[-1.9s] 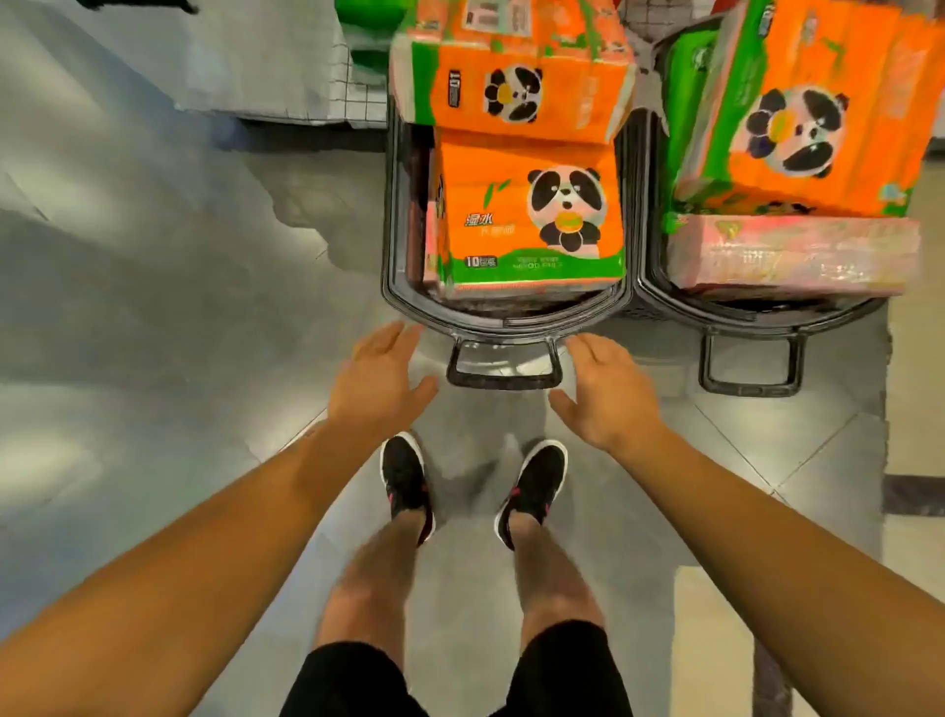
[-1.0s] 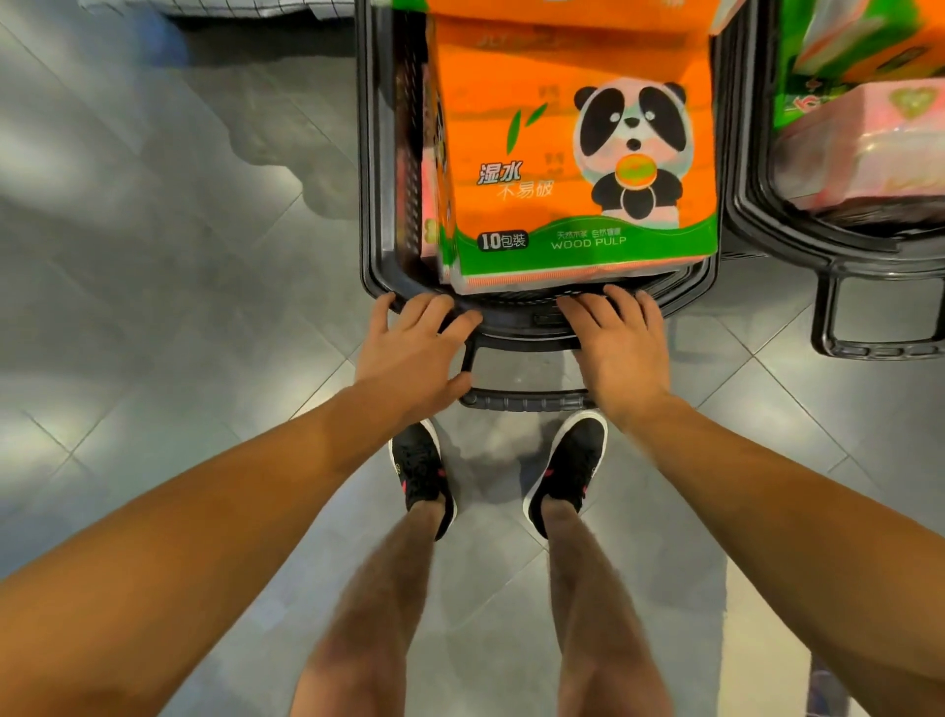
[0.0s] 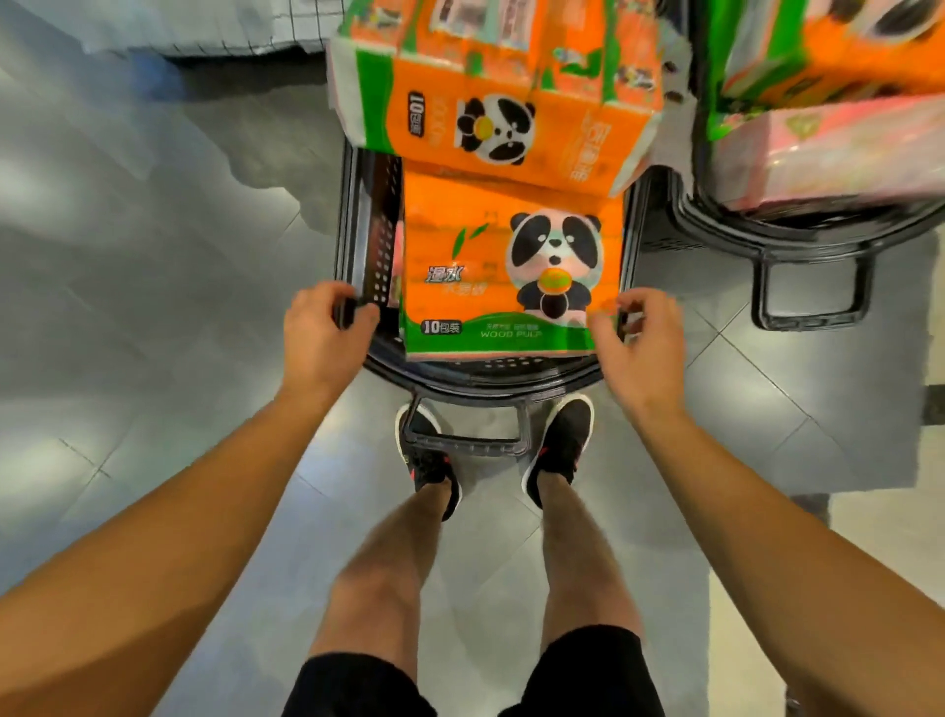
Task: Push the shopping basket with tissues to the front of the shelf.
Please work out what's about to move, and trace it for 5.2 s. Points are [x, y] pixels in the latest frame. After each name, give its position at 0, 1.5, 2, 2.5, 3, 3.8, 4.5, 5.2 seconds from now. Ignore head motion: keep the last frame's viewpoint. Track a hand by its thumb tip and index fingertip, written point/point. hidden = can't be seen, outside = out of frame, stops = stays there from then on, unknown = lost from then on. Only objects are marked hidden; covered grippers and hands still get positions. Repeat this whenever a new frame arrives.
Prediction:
black shopping basket: [495, 237] [478, 332] [522, 557] outside hidden hidden outside outside
orange panda tissue pack: [499, 89] [478, 143] [622, 207] hidden hidden hidden hidden hidden
left hand: [366, 306]/[354, 294] [387, 315]/[340, 276] [336, 559]/[263, 374] unknown
right hand: [599, 312]/[613, 304] [576, 307]/[647, 282] [749, 610]/[810, 526] unknown

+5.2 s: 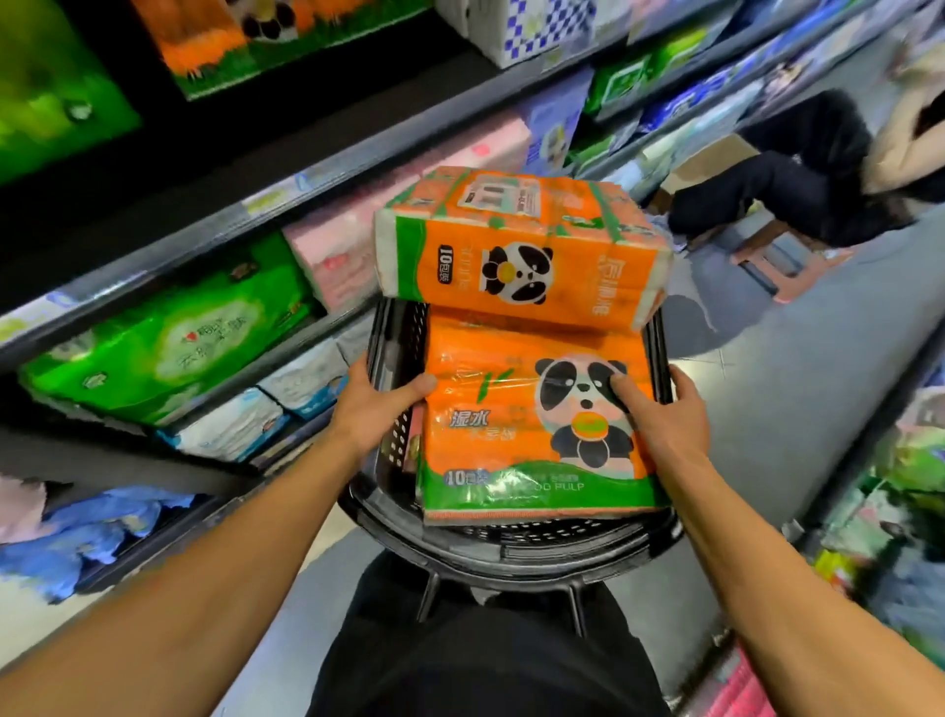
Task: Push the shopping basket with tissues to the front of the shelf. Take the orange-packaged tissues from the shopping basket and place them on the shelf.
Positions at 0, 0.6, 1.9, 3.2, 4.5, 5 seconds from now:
black shopping basket: [517, 414] [655, 309] [618, 303] [623, 272] hidden hidden
orange panda tissue pack: [524, 247] [616, 190] [570, 253] [596, 223] hidden hidden
left hand: [436, 368]/[373, 342] [610, 286]/[536, 295] [596, 310]/[566, 313] [615, 307]/[579, 313] outside outside
right hand: [613, 374]/[638, 370] [706, 253]/[712, 251] [635, 278]/[638, 267] [657, 297]/[648, 275] outside outside

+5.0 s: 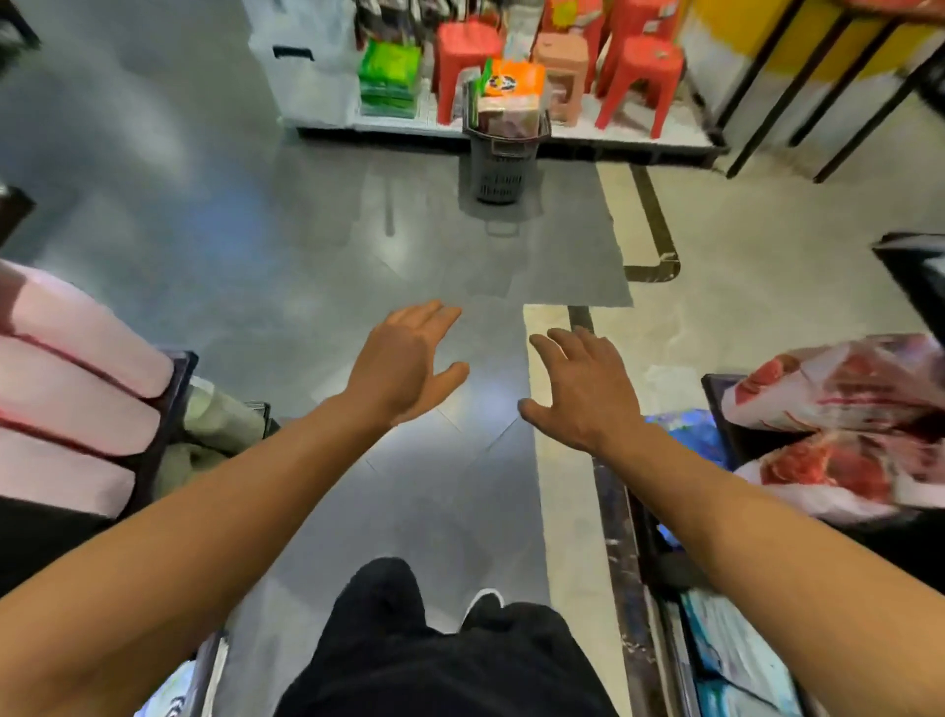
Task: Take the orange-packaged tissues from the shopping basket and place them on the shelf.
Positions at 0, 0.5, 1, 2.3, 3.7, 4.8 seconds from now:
black shopping basket: [505, 148] [505, 148] [505, 148] [505, 148] [504, 148] [536, 96]
orange panda tissue pack: [512, 80] [512, 80] [512, 80] [512, 80] [515, 84] [559, 9]
left hand: [465, 367]/[447, 322] [453, 147]/[443, 114] [471, 55]/[465, 31] [492, 6]/[482, 5] [486, 86]/[464, 95] outside/[510, 15]
right hand: [519, 398]/[536, 337] [501, 190]/[516, 158] [510, 91]/[523, 67] [540, 16]/[550, 17] [530, 80]/[537, 99] outside/[601, 23]

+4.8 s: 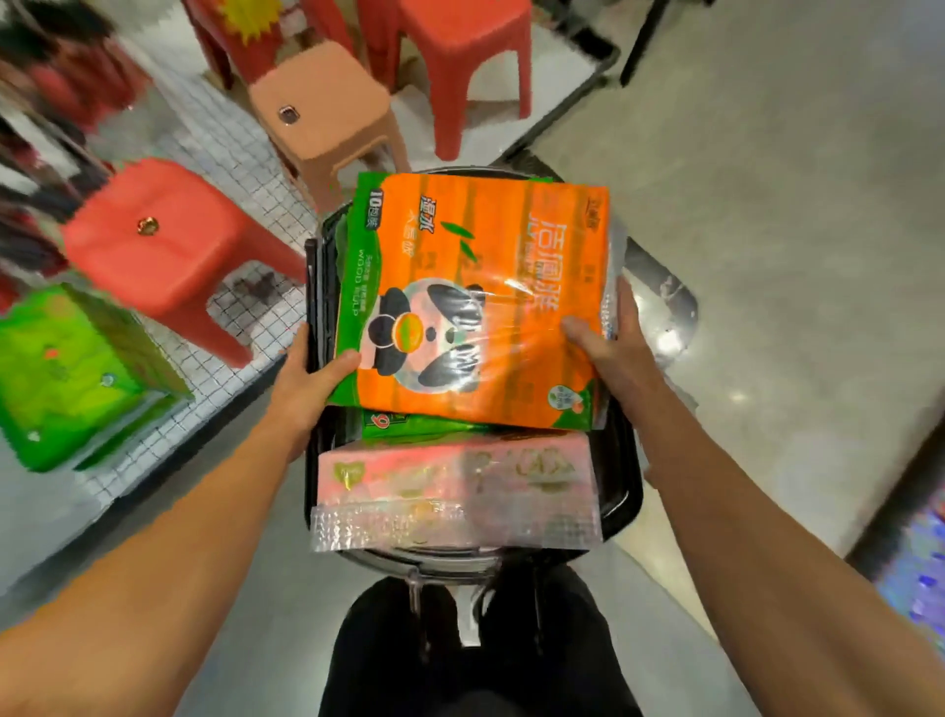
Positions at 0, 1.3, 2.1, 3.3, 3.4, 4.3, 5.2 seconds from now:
black shopping basket: [472, 377] outside outside outside outside outside outside
orange panda tissue pack: [475, 299] outside outside outside outside outside outside
left hand: [359, 351]/[314, 319] outside outside outside outside outside outside
right hand: [555, 316]/[604, 272] outside unknown

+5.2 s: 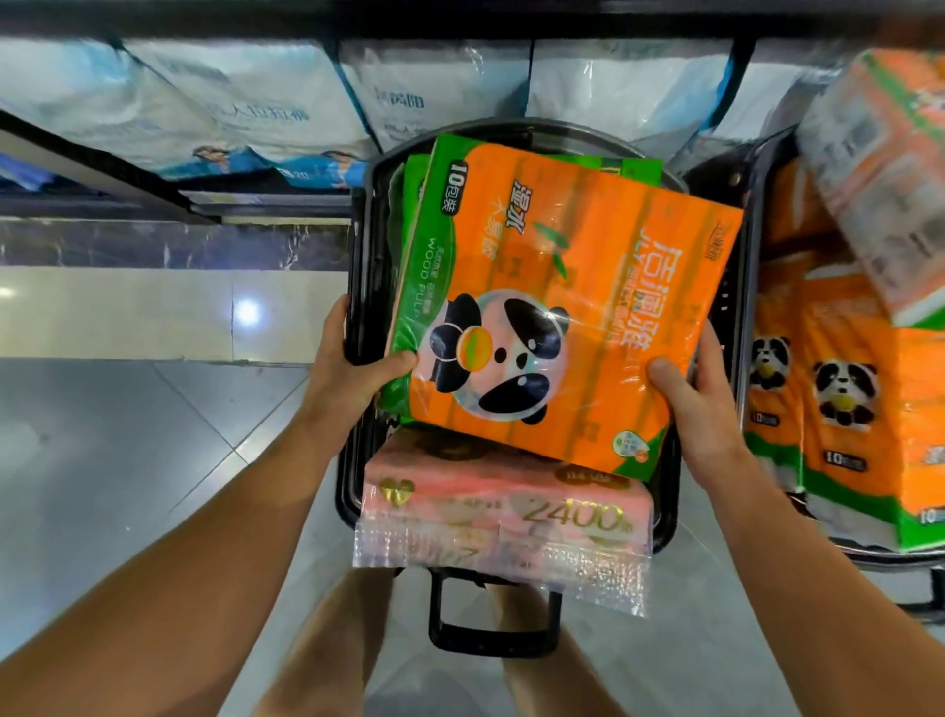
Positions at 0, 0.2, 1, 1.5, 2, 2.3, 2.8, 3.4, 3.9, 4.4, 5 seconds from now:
orange panda tissue pack: [558, 303] [554, 318] [559, 326] hidden hidden hidden hidden hidden hidden hidden hidden
left hand: [417, 357]/[377, 292] [415, 365]/[375, 304] [384, 398]/[357, 287] unknown
right hand: [646, 357]/[683, 306] [641, 358]/[679, 306] [681, 391]/[715, 327] unknown

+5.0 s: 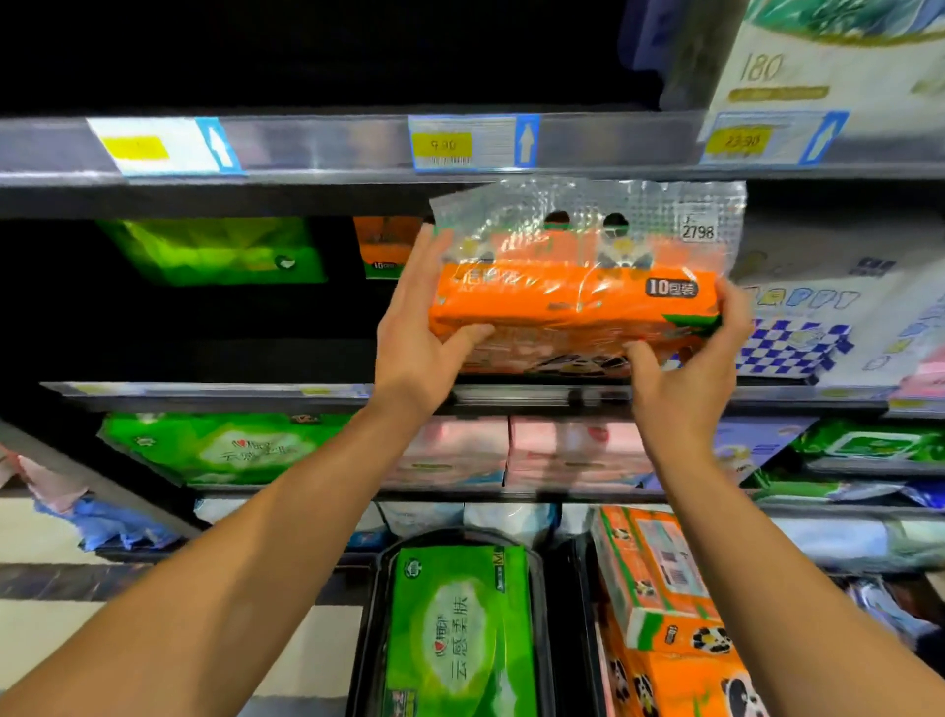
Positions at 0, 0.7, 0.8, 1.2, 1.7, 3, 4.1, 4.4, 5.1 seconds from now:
orange panda tissue pack: [579, 296] [559, 295] [560, 297] [552, 284] [563, 242] [592, 258] hidden hidden hidden
orange panda tissue pack: [661, 579] [661, 579] [661, 579] [661, 579] [661, 579] [661, 579] [661, 579] [661, 579] [640, 562]
left hand: [486, 326]/[443, 232] [489, 328]/[433, 260] [490, 332]/[441, 268] [489, 327]/[464, 259] [506, 291]/[497, 229] [517, 400]/[503, 348] [709, 705]/[669, 627] [705, 693]/[679, 607] [676, 638]/[675, 555]
right hand: [637, 343]/[717, 282] [593, 323]/[690, 264] [596, 316]/[689, 264] [573, 324]/[615, 274] [578, 303]/[587, 241] [574, 404]/[591, 350] [765, 706]/[765, 660] [767, 670]/[757, 607] [746, 600]/[728, 567]

